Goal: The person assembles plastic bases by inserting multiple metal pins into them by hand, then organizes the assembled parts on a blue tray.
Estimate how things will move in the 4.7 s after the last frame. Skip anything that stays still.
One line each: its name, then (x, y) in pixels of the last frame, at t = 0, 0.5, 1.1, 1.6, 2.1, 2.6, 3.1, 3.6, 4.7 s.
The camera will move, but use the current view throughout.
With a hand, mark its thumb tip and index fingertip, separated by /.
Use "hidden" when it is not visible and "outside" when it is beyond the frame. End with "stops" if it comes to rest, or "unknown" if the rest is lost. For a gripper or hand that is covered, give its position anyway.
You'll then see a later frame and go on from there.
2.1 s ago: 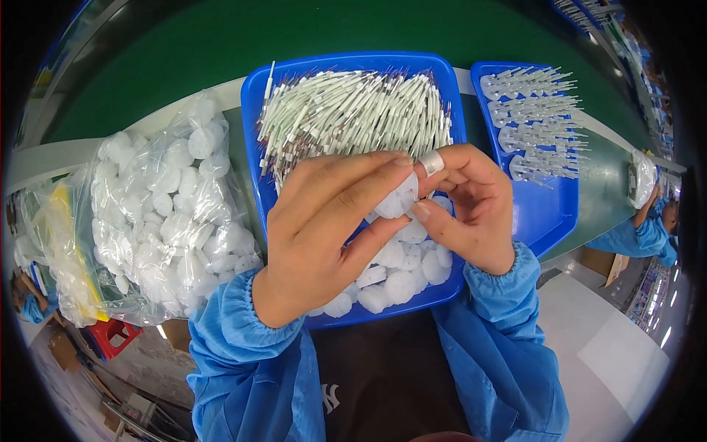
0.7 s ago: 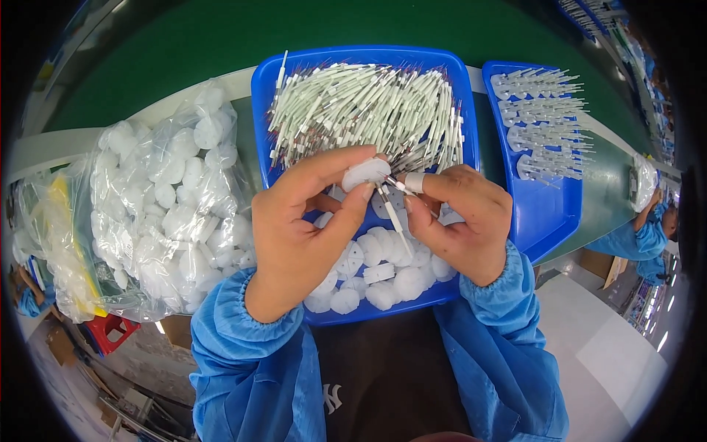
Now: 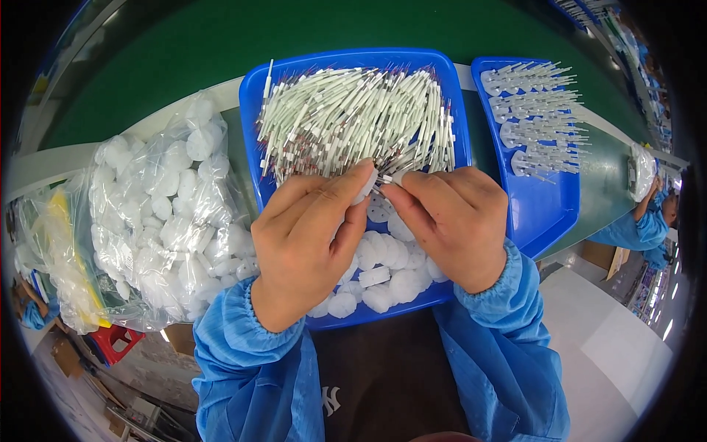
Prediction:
white round plastic base: (366, 186) (373, 195) (386, 207) (400, 216) (351, 190) (355, 182) (354, 182) (362, 184) (388, 210)
white-sleeved metal pin: (386, 179) (404, 191) hidden hidden (376, 229) (383, 224) (390, 209) (390, 215) hidden
white-sleeved metal pin: hidden hidden hidden hidden hidden (408, 191) (406, 189) (388, 185) hidden
left hand: (354, 204)/(368, 164) (380, 223)/(375, 168) (378, 225)/(394, 181) (385, 231)/(404, 191) (350, 199)/(364, 162) (351, 198)/(360, 154) (349, 198)/(357, 160) (354, 199)/(366, 161) (374, 221)/(392, 187)
right hand: (391, 194)/(406, 188) (401, 204)/(411, 174) (397, 222)/(405, 179) (407, 224)/(409, 199) (424, 189)/(418, 182) (399, 203)/(400, 180) (404, 203)/(414, 186) (386, 198)/(398, 184) (396, 219)/(405, 178)

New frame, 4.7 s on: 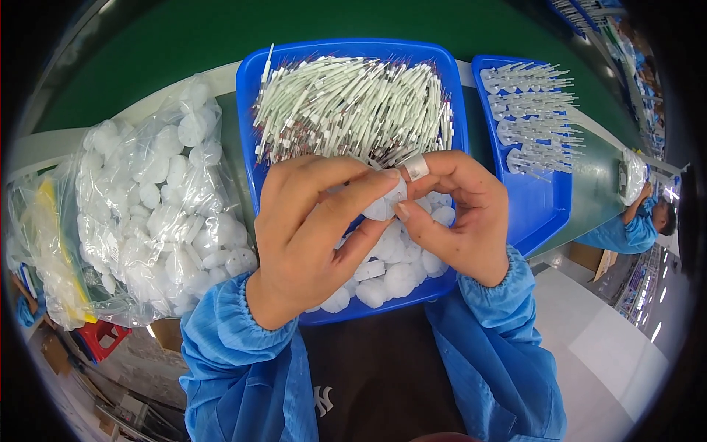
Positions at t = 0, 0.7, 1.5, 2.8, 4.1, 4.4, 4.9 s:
white round plastic base: (386, 201) (386, 209) (366, 174) (371, 170) (383, 200) (390, 202) (397, 209)
white-sleeved metal pin: hidden hidden (395, 216) (397, 195) hidden hidden hidden
white-sleeved metal pin: hidden hidden (401, 203) (399, 179) hidden hidden hidden
left hand: (370, 213)/(392, 176) (379, 228)/(398, 194) (347, 189)/(361, 146) (350, 192)/(371, 159) (366, 222)/(383, 168) (368, 221)/(400, 175) (371, 221)/(398, 184)
right hand: (393, 211)/(404, 168) (423, 197)/(425, 181) (408, 204)/(410, 190) (410, 194)/(413, 185) (400, 214)/(408, 175) (401, 222)/(412, 178) (407, 224)/(421, 185)

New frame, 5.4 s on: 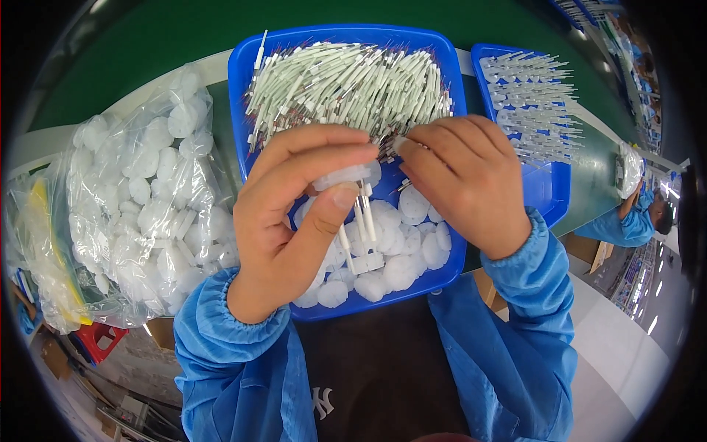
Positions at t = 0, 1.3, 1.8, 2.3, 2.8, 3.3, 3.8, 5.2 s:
white round plastic base: (344, 176) (372, 164) (364, 167) (373, 194) (385, 197) (397, 203) (404, 216) (535, 213)
left hand: (349, 192)/(366, 154) (354, 187)/(373, 151) (357, 194)/(358, 154) (373, 211)/(383, 162) (376, 215)/(395, 169) (382, 222)/(404, 176) (394, 231)/(417, 191) (519, 201)/(539, 190)
right hand: (421, 165)/(415, 152) (395, 181)/(412, 171) (395, 186)/(402, 170) (393, 206)/(394, 158) (399, 193)/(403, 174) (409, 207)/(413, 181) (409, 203)/(411, 191) (526, 215)/(535, 209)

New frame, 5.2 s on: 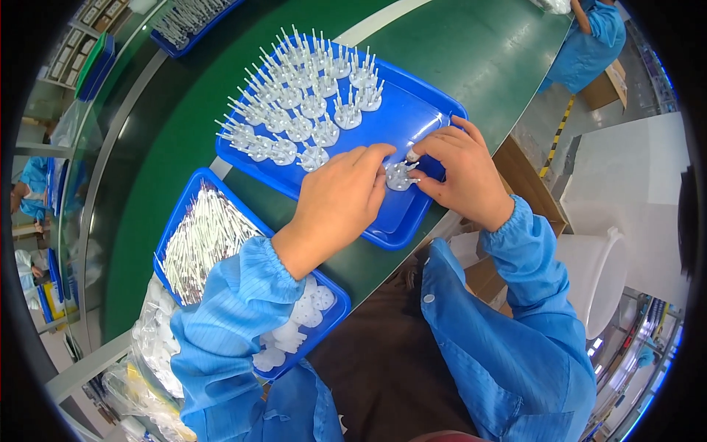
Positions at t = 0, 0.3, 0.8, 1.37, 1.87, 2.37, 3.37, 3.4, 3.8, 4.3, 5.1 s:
white round plastic base: (399, 176) (400, 179) (399, 174) (377, 110) (382, 89) stops
white round plastic base: hidden hidden hidden hidden hidden hidden (201, 282) (196, 280) (187, 281) (182, 282) (196, 282)
white-sleeved metal pin: hidden hidden hidden hidden hidden hidden (221, 234) (216, 234) (212, 277) (201, 272) (206, 268)
left hand: (379, 180)/(390, 148) (385, 180)/(384, 172) (383, 186)/(377, 176) (310, 207)/(301, 188) (305, 202)/(294, 177) (261, 217)/(252, 195) (204, 285)/(193, 277) (200, 283)/(189, 272) (189, 284)/(175, 274) (190, 290)/(172, 276) (210, 292)/(182, 271)
right hand: (417, 175)/(418, 160) (416, 176)/(413, 167) (418, 178)/(419, 167) (393, 107)/(396, 100) (404, 98)/(412, 95) (355, 174)/(348, 161) (227, 230)/(217, 231) (224, 233)/(216, 231) (219, 276)/(205, 275) (215, 279)/(203, 275) (214, 276)/(206, 266)

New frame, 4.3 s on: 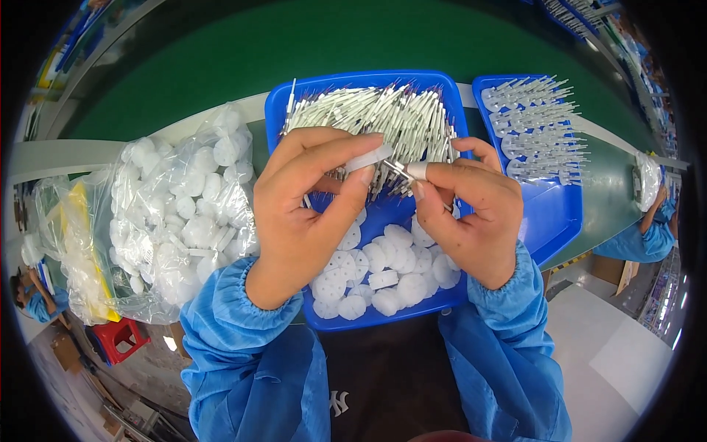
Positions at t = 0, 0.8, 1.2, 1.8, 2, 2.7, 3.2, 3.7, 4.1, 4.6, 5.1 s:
white round plastic base: (369, 158) (385, 174) (391, 193) (396, 191) (322, 155) (337, 148) (358, 167) (355, 168) (364, 175) (369, 182) (383, 189)
white-sleeved metal pin: (402, 170) (407, 170) (390, 178) (360, 191) (348, 197) (367, 204) (379, 208) (383, 199) hidden hidden hidden
left hand: (360, 173)/(369, 139) (387, 199)/(382, 145) (388, 210)/(406, 166) (379, 207)/(397, 157) (326, 166)/(338, 134) (341, 160)/(345, 128) (356, 179)/(363, 143) (355, 181)/(363, 145) (358, 191)/(370, 155) (380, 205)/(377, 152) (382, 210)/(386, 161)
right hand: (412, 192)/(414, 178) (405, 186)/(416, 170) (402, 199)/(413, 161) (421, 192)/(427, 176) (420, 156)/(415, 140) (415, 136)/(406, 134) (393, 185)/(399, 166) (394, 196)/(398, 179) (388, 181)/(400, 173) (399, 194)/(409, 163) (404, 202)/(409, 166)

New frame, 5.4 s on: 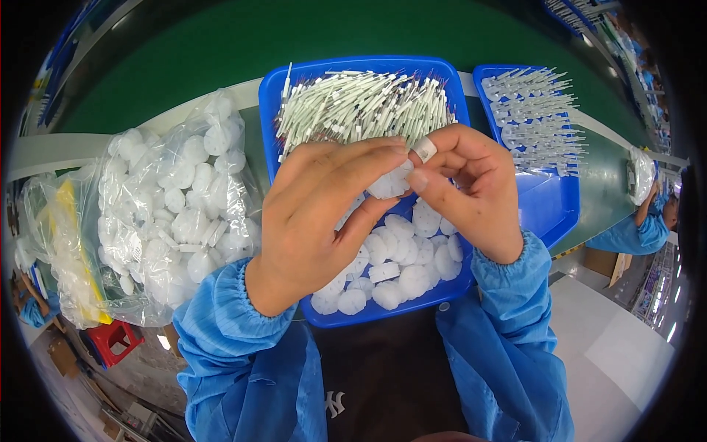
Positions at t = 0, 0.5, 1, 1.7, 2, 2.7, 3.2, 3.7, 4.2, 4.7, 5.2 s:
white round plastic base: (391, 179) (340, 157) (366, 159) (363, 161) (368, 169) (379, 179) (393, 191) (358, 169) (367, 154) (367, 153) (374, 159)
white-sleeved metal pin: hidden (349, 206) (372, 209) (369, 208) (383, 210) hidden hidden (354, 230) (373, 204) stops
white-sleeved metal pin: hidden (360, 203) (396, 202) (383, 196) hidden hidden hidden (373, 222) (380, 202) (384, 202) hidden
white-sleeved metal pin: hidden hidden (400, 173) (391, 169) (389, 165) hidden hidden (387, 219) (398, 192) (402, 193) (390, 193)
white-sleeved metal pin: hidden hidden hidden hidden hidden hidden hidden hidden (436, 170) (402, 168) (395, 166)
left hand: (383, 198)/(397, 150) (335, 150)/(352, 130) (352, 174)/(362, 135) (351, 171)/(369, 138) (355, 181)/(375, 148) (380, 204)/(383, 154) (382, 210)/(398, 162) (368, 183)/(374, 150) (353, 169)/(371, 124) (353, 171)/(368, 138) (354, 173)/(377, 140)
right hand: (408, 182)/(411, 158) (404, 164)/(392, 158) (401, 194)/(409, 170) (400, 189)/(406, 175) (397, 176)/(408, 169) (400, 193)/(409, 156) (408, 203)/(412, 167) (436, 182)/(434, 178) (428, 180)/(431, 166) (405, 186)/(414, 167) (401, 183)/(408, 172)

